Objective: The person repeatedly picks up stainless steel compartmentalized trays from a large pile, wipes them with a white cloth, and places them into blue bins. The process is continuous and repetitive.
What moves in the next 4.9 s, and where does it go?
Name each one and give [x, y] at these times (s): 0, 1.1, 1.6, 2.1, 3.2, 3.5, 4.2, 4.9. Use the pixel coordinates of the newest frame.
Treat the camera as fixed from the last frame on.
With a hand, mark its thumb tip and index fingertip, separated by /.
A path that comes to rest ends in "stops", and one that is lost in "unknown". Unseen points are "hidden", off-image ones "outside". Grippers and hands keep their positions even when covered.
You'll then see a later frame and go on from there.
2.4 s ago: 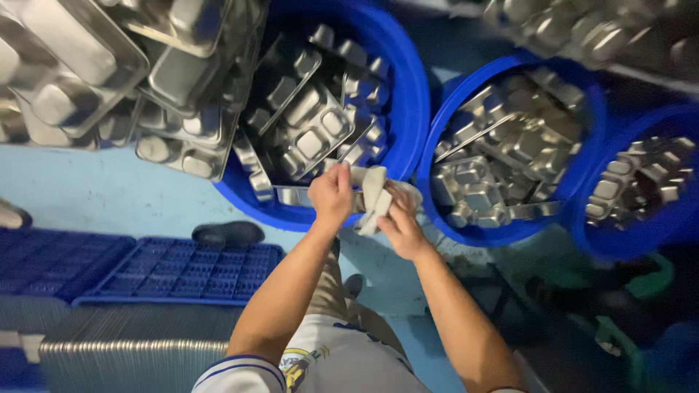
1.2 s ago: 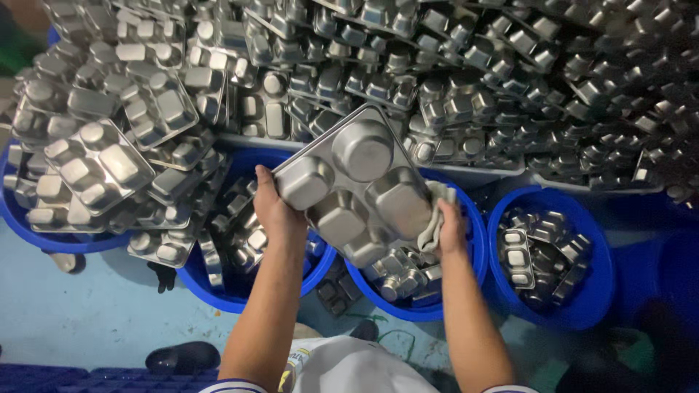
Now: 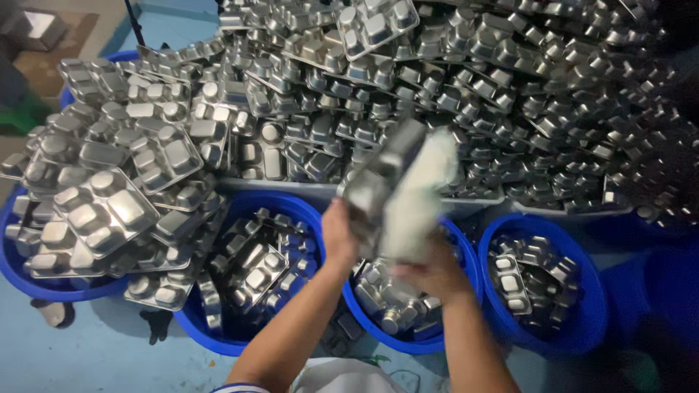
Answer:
white cloth: [421, 199] [405, 243] [390, 213] [408, 207] [467, 203] [426, 237] [530, 192] [457, 220]
steel compartment tray: [382, 188] [368, 169] [372, 185] [365, 185] [373, 196] [375, 181] [411, 238] [409, 220]
left hand: [338, 202]/[354, 201] [279, 191]/[303, 177] [282, 195]/[309, 180] [280, 204]/[304, 188] [277, 210]/[304, 191] [271, 201]/[302, 185] [342, 261]/[357, 242] [369, 278]/[371, 241]
right hand: [376, 275]/[381, 223] [396, 261]/[402, 245] [372, 243]/[379, 219] [416, 216]/[415, 206] [466, 194]/[453, 187] [468, 211]/[439, 203] [508, 197]/[541, 180] [449, 226]/[466, 207]

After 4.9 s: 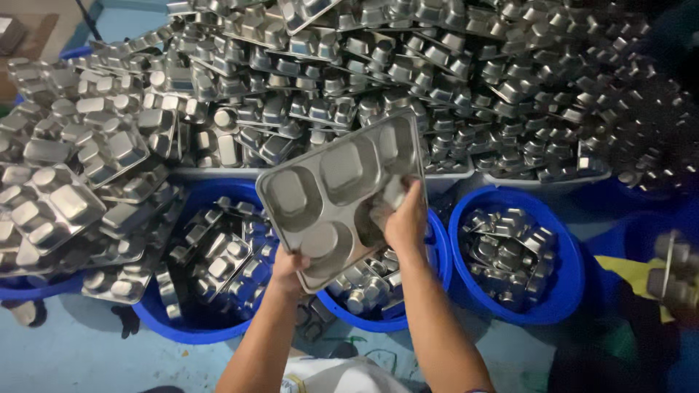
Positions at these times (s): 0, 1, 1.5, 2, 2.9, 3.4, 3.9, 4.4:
white cloth: [391, 195] [333, 195] [294, 240] [390, 266] outside outside outside [438, 346]
steel compartment tray: [342, 199] [286, 217] [283, 214] [336, 205] outside outside outside outside
left hand: [303, 262]/[308, 224] [271, 262]/[288, 203] [273, 253]/[287, 201] [281, 232]/[311, 208] outside outside outside [411, 331]/[419, 321]
right hand: [384, 202]/[399, 180] [320, 200]/[344, 178] [286, 253]/[286, 233] [406, 267]/[405, 257] outside outside outside [458, 342]/[448, 325]

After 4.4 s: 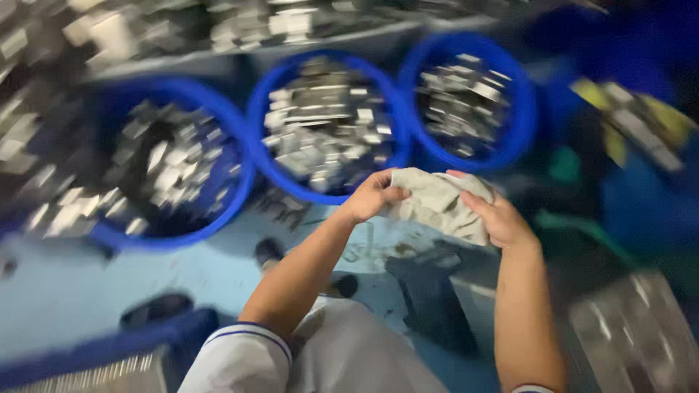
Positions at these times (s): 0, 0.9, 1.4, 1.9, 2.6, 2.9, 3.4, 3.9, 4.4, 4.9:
white cloth: [439, 203] [202, 182] [236, 201] [256, 201] [307, 195] [317, 181] [281, 77] [306, 43] [243, 179] [339, 153]
steel compartment tray: hidden [125, 131] [125, 131] [125, 131] [203, 155] [159, 124] [156, 124] [212, 129] [95, 3] [162, 43]
left hand: [408, 194]/[415, 182] [175, 193]/[190, 178] [223, 207]/[224, 199] [250, 223]/[241, 194] [240, 199]/[244, 200] [212, 196]/[213, 199] [149, 141]/[171, 139] [143, 137]/[178, 139] [74, 103]/[104, 57] outside
right hand: [462, 196]/[449, 180] [251, 195]/[251, 162] [263, 198]/[271, 204] [269, 206]/[273, 209] [315, 204]/[317, 199] [324, 180]/[322, 176] [277, 34]/[271, 35] outside/[301, 4] [310, 104]/[280, 85] [370, 35]/[344, 41]

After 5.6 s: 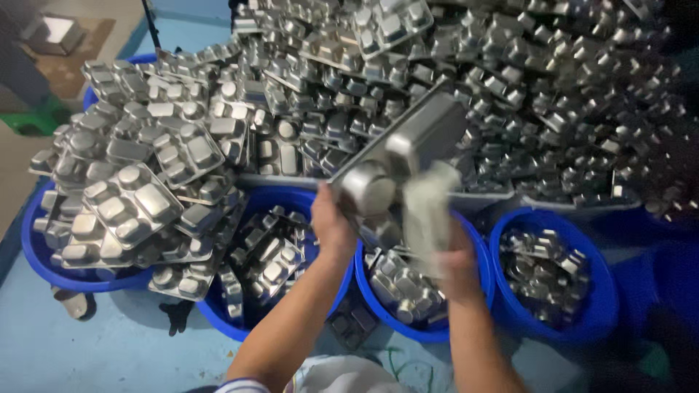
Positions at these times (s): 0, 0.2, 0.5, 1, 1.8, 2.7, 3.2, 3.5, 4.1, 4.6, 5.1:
white cloth: [429, 213] [391, 178] [382, 205] [449, 185] [465, 166] [448, 221] [412, 208] [411, 203] [382, 244] [391, 226] [412, 214]
steel compartment tray: [402, 169] [406, 163] [369, 157] [386, 173] [372, 178] [366, 181] [343, 189] [342, 182] [345, 207] [358, 246] [359, 242]
left hand: [321, 184]/[346, 192] [319, 189]/[345, 177] [281, 187]/[301, 170] [304, 209]/[321, 204] [286, 205]/[307, 190] [294, 176]/[314, 166] [293, 208]/[301, 176] [298, 216]/[301, 174] [310, 224]/[310, 186] [315, 244]/[319, 208] [330, 248]/[333, 213]
right hand: [368, 246]/[387, 204] [352, 226]/[363, 176] [371, 247]/[351, 227] [446, 178]/[463, 164] [476, 174]/[462, 165] [454, 189]/[461, 181] [356, 212]/[373, 203] [365, 204]/[361, 191] [413, 192]/[412, 179] [397, 226]/[398, 212] [362, 227]/[373, 228]

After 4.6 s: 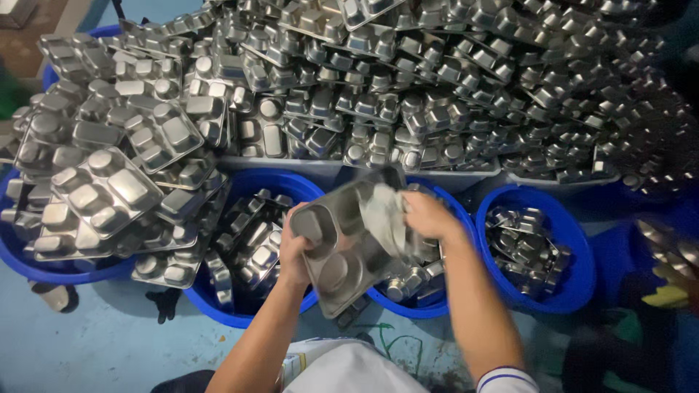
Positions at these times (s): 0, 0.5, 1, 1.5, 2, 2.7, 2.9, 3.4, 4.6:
white cloth: [386, 218] [407, 206] [349, 182] [337, 254] [326, 261] [587, 334] outside outside [498, 331]
steel compartment tray: [352, 240] [352, 236] [358, 218] [349, 207] [352, 168] [512, 223] [597, 271] outside outside
left hand: [308, 241]/[311, 203] [324, 245]/[326, 208] [330, 222]/[320, 197] [325, 222]/[318, 190] [291, 206]/[298, 162] [370, 179]/[405, 172] [435, 202]/[466, 201] outside [483, 343]/[497, 315]
right hand: [392, 219]/[393, 205] [356, 220]/[367, 220] [342, 212]/[355, 188] [329, 263]/[327, 233] [341, 231]/[335, 220] [593, 337]/[647, 337] [638, 370]/[690, 380] outside [502, 333]/[504, 306]

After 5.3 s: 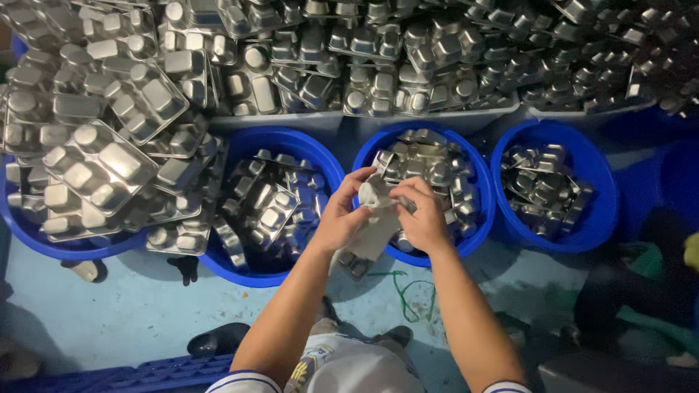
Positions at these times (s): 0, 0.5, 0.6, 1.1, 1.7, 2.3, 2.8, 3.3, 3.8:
white cloth: [374, 218] [340, 214] [339, 213] [364, 204] [380, 242] [353, 196] [336, 217] [325, 216] [347, 228]
left hand: [370, 210]/[371, 197] [325, 178]/[321, 174] [316, 173]/[313, 169] [304, 172]/[302, 175] [310, 202]/[311, 205] [292, 213]/[292, 199] [311, 226]/[312, 231] [304, 202]/[302, 202] [265, 175]/[277, 171]
right hand: [398, 207]/[394, 195] [382, 201]/[379, 180] [366, 212]/[363, 191] [414, 196]/[416, 201] [437, 212]/[411, 215] [409, 171]/[406, 158] [358, 201]/[355, 203] [334, 217]/[334, 208] [362, 242]/[360, 232]

